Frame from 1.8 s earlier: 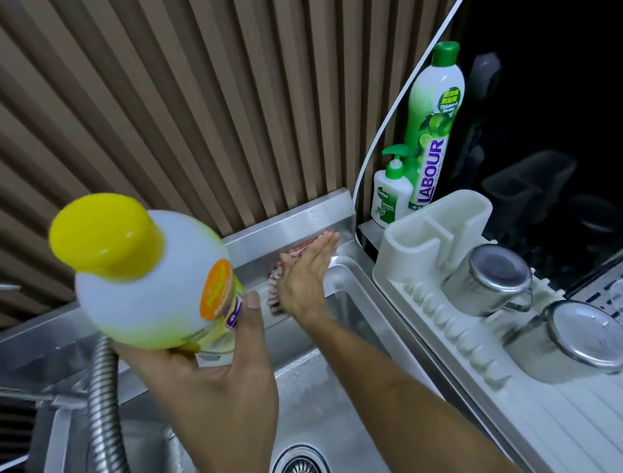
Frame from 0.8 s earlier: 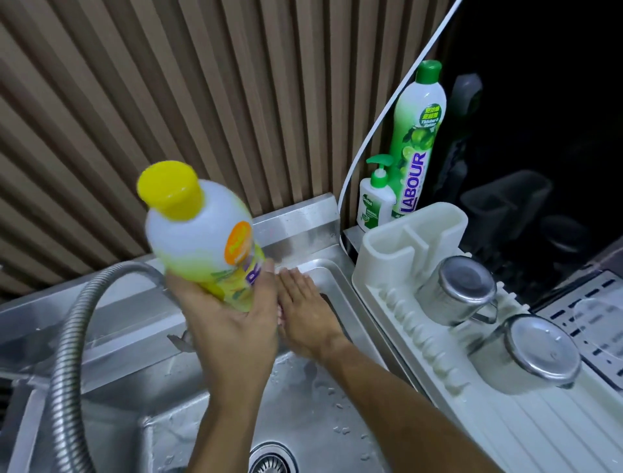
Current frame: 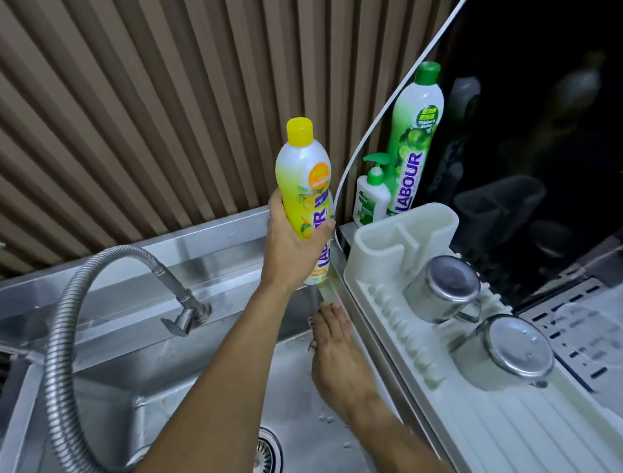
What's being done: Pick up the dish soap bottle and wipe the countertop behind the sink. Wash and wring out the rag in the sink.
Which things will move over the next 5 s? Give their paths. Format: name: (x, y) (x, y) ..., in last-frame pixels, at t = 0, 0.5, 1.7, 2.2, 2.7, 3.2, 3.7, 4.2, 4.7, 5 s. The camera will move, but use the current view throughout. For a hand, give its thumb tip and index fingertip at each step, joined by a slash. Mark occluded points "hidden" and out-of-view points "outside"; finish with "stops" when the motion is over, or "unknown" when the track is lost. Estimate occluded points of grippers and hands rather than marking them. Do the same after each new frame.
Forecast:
red and white checkered rag: (313, 336) (312, 352) outside outside outside outside outside outside outside outside
left hand: (331, 223)/(297, 191) (273, 309)/(276, 307) outside outside outside outside outside outside outside outside
right hand: (328, 346)/(319, 321) (323, 331)/(305, 310) outside outside outside outside outside outside outside outside

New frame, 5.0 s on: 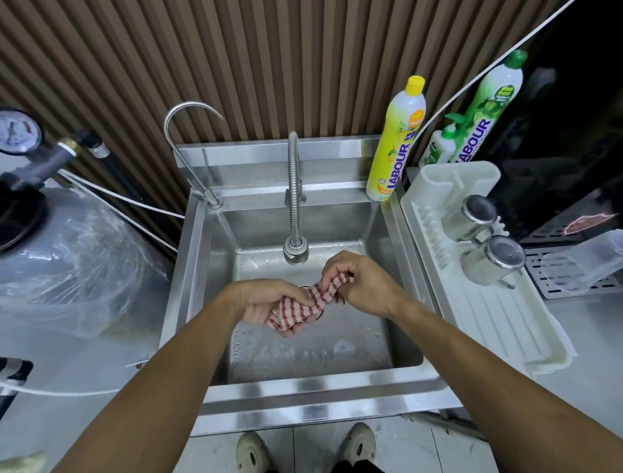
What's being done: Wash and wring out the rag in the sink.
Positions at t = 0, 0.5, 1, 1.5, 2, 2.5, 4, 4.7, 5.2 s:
red and white checkered rag: (307, 304) (318, 311) (325, 287) (327, 297) (323, 304) (319, 299) (361, 286) (343, 266) (325, 254)
left hand: (314, 307)/(317, 313) (318, 333)/(316, 327) (317, 295)/(310, 294) (328, 325)/(321, 313) (313, 302)/(323, 286) (333, 301)/(326, 302) (351, 280)/(348, 281) (334, 262)/(336, 268) (315, 255)/(312, 259)
right hand: (345, 293)/(323, 290) (326, 328)/(324, 295) (333, 310)/(333, 296) (337, 292)/(336, 286) (334, 326)/(339, 307) (348, 307)/(327, 269) (364, 317)/(376, 298) (351, 279)/(356, 258) (334, 245)/(330, 251)

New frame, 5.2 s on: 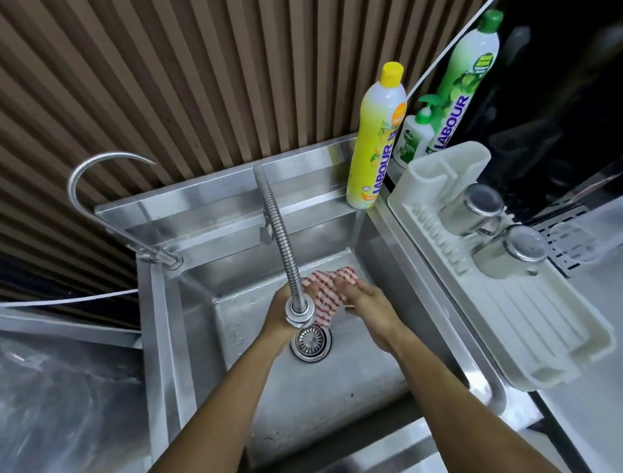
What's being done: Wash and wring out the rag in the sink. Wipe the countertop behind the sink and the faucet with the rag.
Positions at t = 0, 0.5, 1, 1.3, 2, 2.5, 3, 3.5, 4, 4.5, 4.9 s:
red and white checkered rag: (327, 293) (320, 284) (336, 242) (306, 208) (298, 184) (293, 165) (297, 155) (303, 187) (291, 202) (303, 199) (290, 212)
left hand: (315, 296)/(311, 301) (307, 297)/(318, 300) (260, 245)/(266, 246) (240, 247)/(234, 215) (235, 248)/(241, 219) (253, 191)/(262, 168) (248, 191)/(267, 168) (250, 190)/(269, 168) (250, 188)/(266, 163) (251, 187)/(269, 167) (251, 201)/(265, 178)
right hand: (336, 282)/(331, 288) (322, 297)/(341, 295) (342, 239)/(334, 237) (288, 231)/(303, 205) unknown

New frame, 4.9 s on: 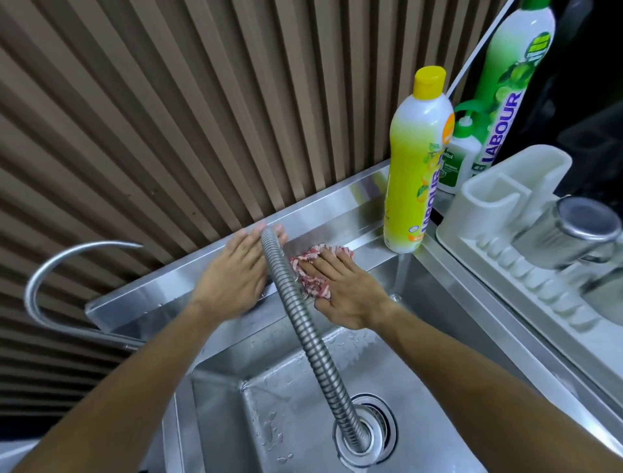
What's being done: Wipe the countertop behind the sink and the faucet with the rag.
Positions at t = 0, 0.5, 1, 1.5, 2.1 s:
red and white checkered rag: (317, 270) (320, 273) (328, 265) (329, 267) (316, 317)
left hand: (268, 267)/(281, 235) (278, 343)/(270, 293) (285, 348)/(270, 291) (279, 340)/(262, 294) (259, 331)/(252, 299)
right hand: (312, 291)/(305, 256) (299, 308)/(304, 268) (314, 287)/(318, 253) (312, 296)/(319, 264) (306, 313)/(305, 316)

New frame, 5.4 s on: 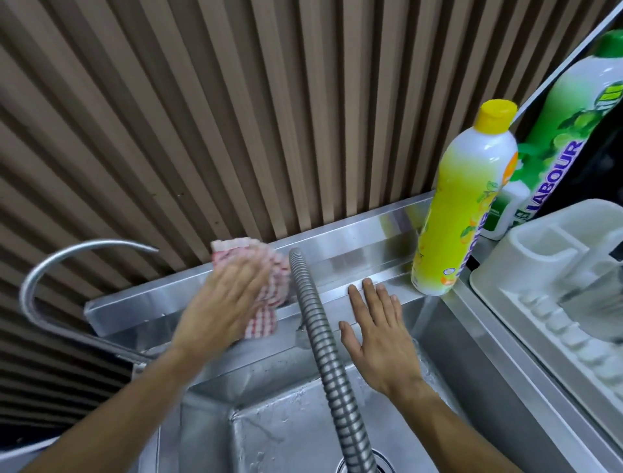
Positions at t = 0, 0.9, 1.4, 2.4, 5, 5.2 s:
red and white checkered rag: (255, 281) (237, 355) (234, 358) (222, 343) hidden (243, 330)
left hand: (243, 289)/(256, 251) (245, 362)/(246, 324) (246, 367)/(231, 330) (244, 334)/(208, 325) unknown
right hand: (345, 322)/(354, 284) (351, 332)/(355, 289) (345, 326)/(357, 288) (340, 342)/(354, 291) unknown

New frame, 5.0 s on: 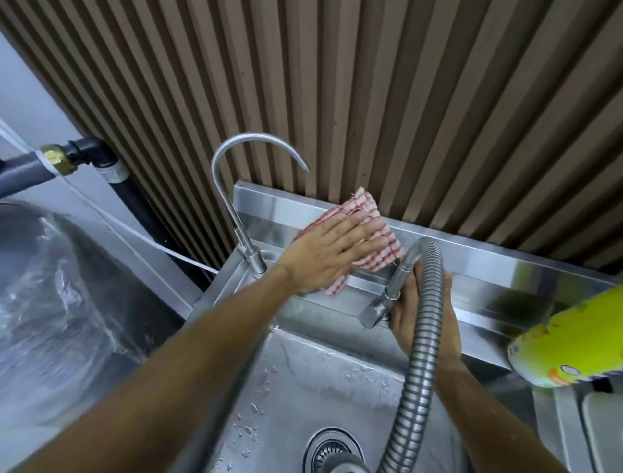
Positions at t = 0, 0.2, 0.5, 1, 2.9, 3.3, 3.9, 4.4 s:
red and white checkered rag: hidden (326, 273) (302, 282) (286, 275) (228, 270) (228, 268) (231, 247) (220, 300)

